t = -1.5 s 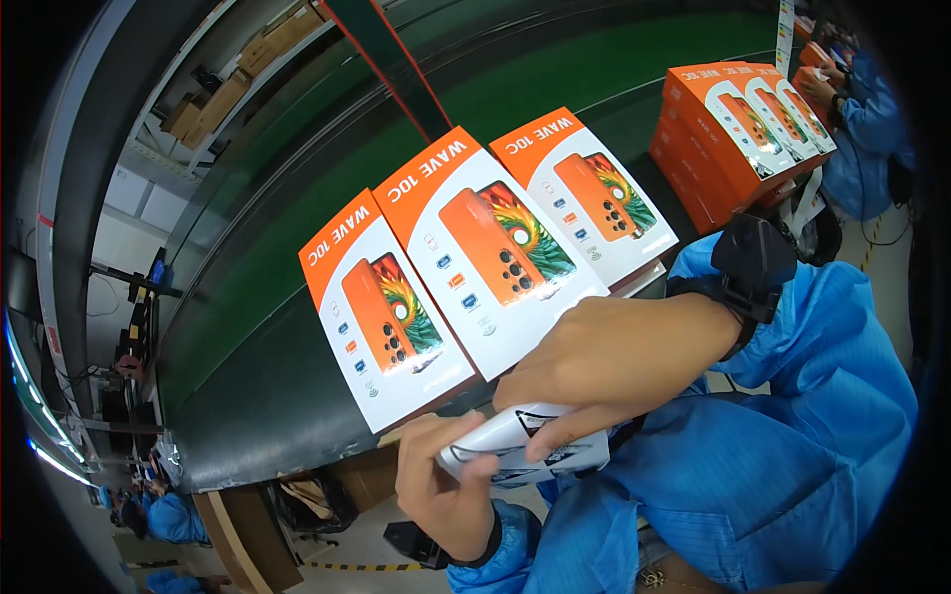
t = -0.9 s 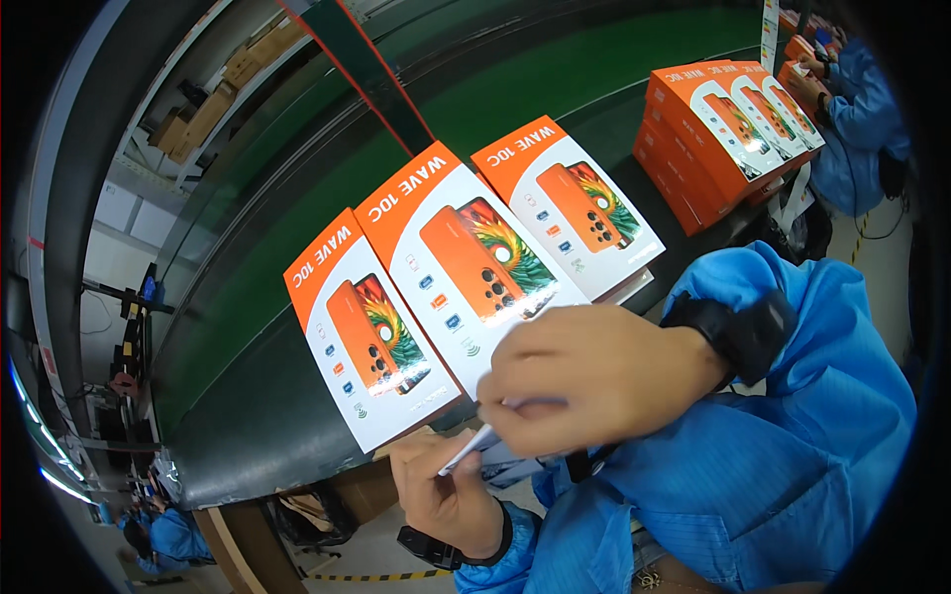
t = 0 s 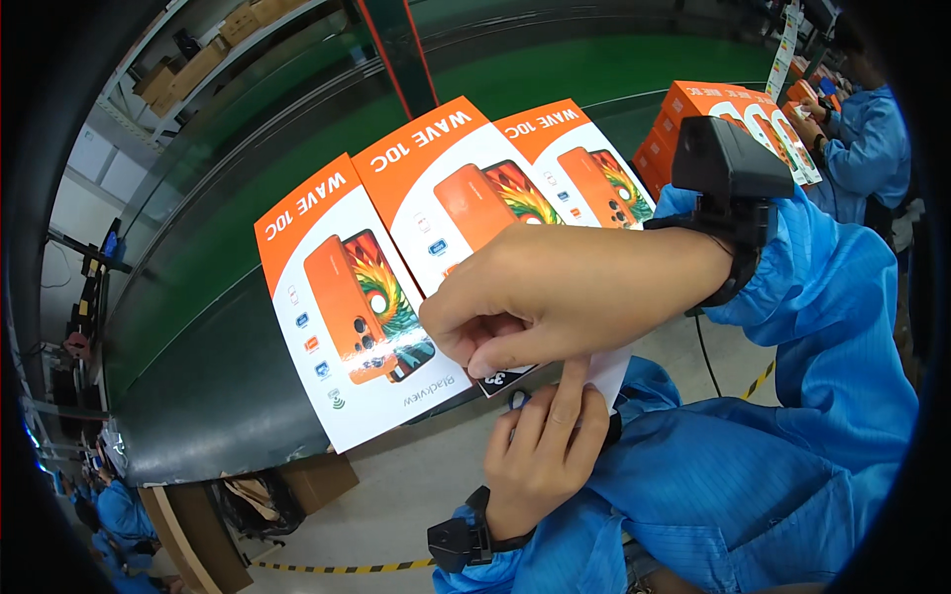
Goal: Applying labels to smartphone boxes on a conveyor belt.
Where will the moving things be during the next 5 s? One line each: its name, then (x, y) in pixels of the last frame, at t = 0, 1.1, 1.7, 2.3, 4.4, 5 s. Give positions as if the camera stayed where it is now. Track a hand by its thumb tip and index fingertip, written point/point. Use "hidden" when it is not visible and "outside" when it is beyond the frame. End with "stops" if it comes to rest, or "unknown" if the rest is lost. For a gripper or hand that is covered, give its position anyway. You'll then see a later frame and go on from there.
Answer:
white label backing sheet: (606, 379) (550, 445) (494, 493) (516, 455) hidden (855, 289)
orange and white smartphone box: (468, 208) (468, 208) (468, 208) (468, 208) (737, 173) (874, 243)
orange and white smartphone box: (357, 304) (357, 304) (357, 304) (357, 304) (441, 196) (827, 211)
black triangular label: (505, 377) (516, 365) (516, 365) (516, 365) (832, 318) (862, 289)
black triangular label: hidden (497, 450) (363, 528) (342, 440) hidden hidden
left hand: (584, 402)/(582, 394) (514, 437)/(490, 433) (386, 504)/(406, 482) (480, 439)/(458, 450) (443, 292)/(456, 254) (852, 237)/(841, 227)
right hand: (486, 377)/(486, 357) (478, 421)/(461, 358) (364, 522)/(337, 513) (325, 431)/(330, 417) (801, 245)/(762, 136) (887, 278)/(877, 251)

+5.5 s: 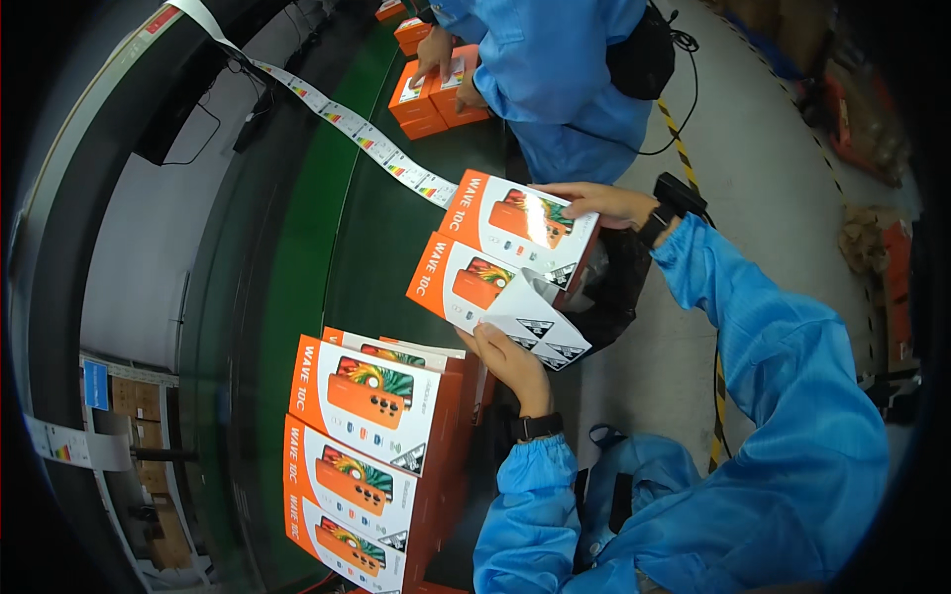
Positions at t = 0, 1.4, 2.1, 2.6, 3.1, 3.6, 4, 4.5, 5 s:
white label backing sheet: (532, 324) (577, 479) outside outside outside outside outside outside outside
orange and white smartphone box: (523, 230) (411, 308) hidden hidden hidden hidden hidden hidden hidden
black triangular label: (562, 276) (454, 336) hidden hidden hidden hidden hidden hidden hidden
left hand: (485, 328)/(485, 314) (517, 475)/(537, 469) outside outside outside outside outside outside outside
right hand: (563, 218)/(530, 194) (455, 306)/(455, 286) outside outside outside outside outside outside outside

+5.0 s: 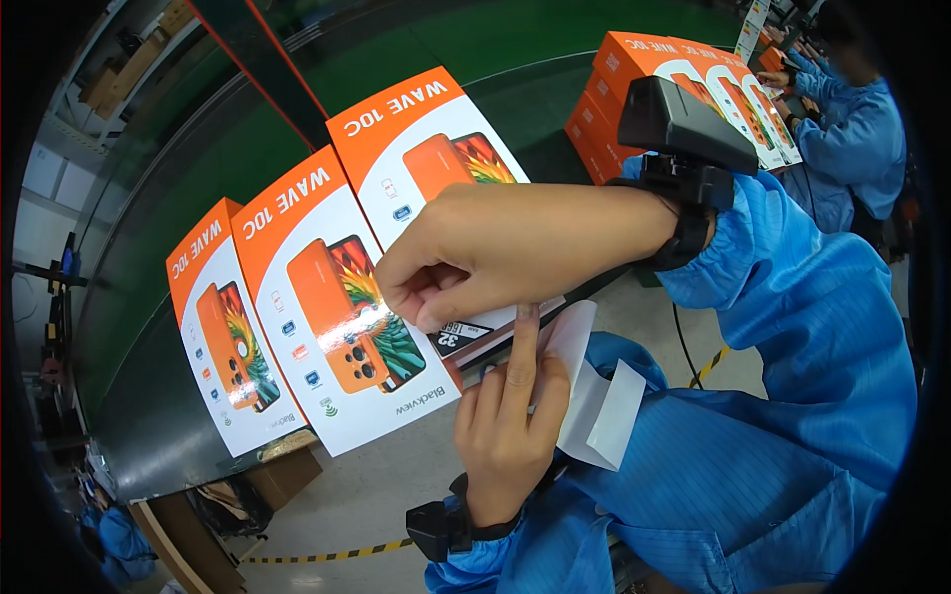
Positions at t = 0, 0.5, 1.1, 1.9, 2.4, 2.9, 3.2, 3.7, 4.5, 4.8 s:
white label backing sheet: (591, 389) (588, 396) (602, 416) (561, 350) (547, 311) (542, 303) (535, 281) (528, 284) (631, 352) (685, 398)
orange and white smartphone box: hidden hidden hidden (732, 120) (731, 120) (729, 121) (733, 118) (716, 75) (697, 40) (697, 40)
left hand: (542, 372)/(542, 363) (535, 379)/(538, 366) (543, 411)/(518, 391) (526, 300)/(517, 305) (535, 252)/(523, 259) (541, 240)/(528, 246) (539, 237)/(526, 242) (532, 248)/(518, 253) (596, 320)/(586, 324) (594, 366)/(570, 387)
right hand: (430, 328)/(436, 311) (428, 346)/(416, 325) (453, 274)/(435, 229) (772, 152)/(754, 155) (743, 145)/(722, 145) (749, 151)/(727, 156) (743, 145)/(727, 144) (729, 98)/(716, 97) (821, 125)/(815, 114) (736, 350)/(733, 300)

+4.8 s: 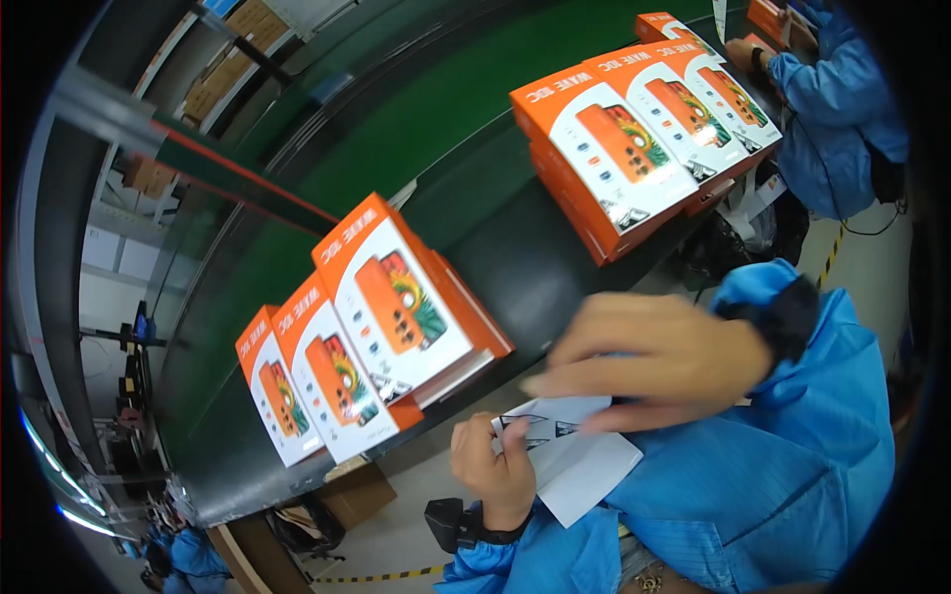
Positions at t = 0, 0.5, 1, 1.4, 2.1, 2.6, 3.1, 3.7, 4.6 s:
white label backing sheet: (572, 450) (466, 535) (437, 471) (442, 457) (439, 457) (440, 457) (379, 503) (374, 519) (374, 513)
left hand: (513, 413)/(506, 426) (415, 482)/(435, 484) (424, 467)/(424, 468) (429, 460)/(429, 462) (430, 462)/(429, 465) (430, 461)/(428, 466) (358, 494)/(362, 489) (349, 519)/(344, 502) (345, 499)/(364, 502)
right hand: (601, 419)/(567, 382) (423, 527)/(405, 526) (333, 441)/(337, 433) (339, 436)/(342, 432) (340, 438)/(341, 435) (351, 430)/(329, 400) (365, 479)/(352, 456) (390, 523)/(369, 493) (366, 507)/(365, 489)

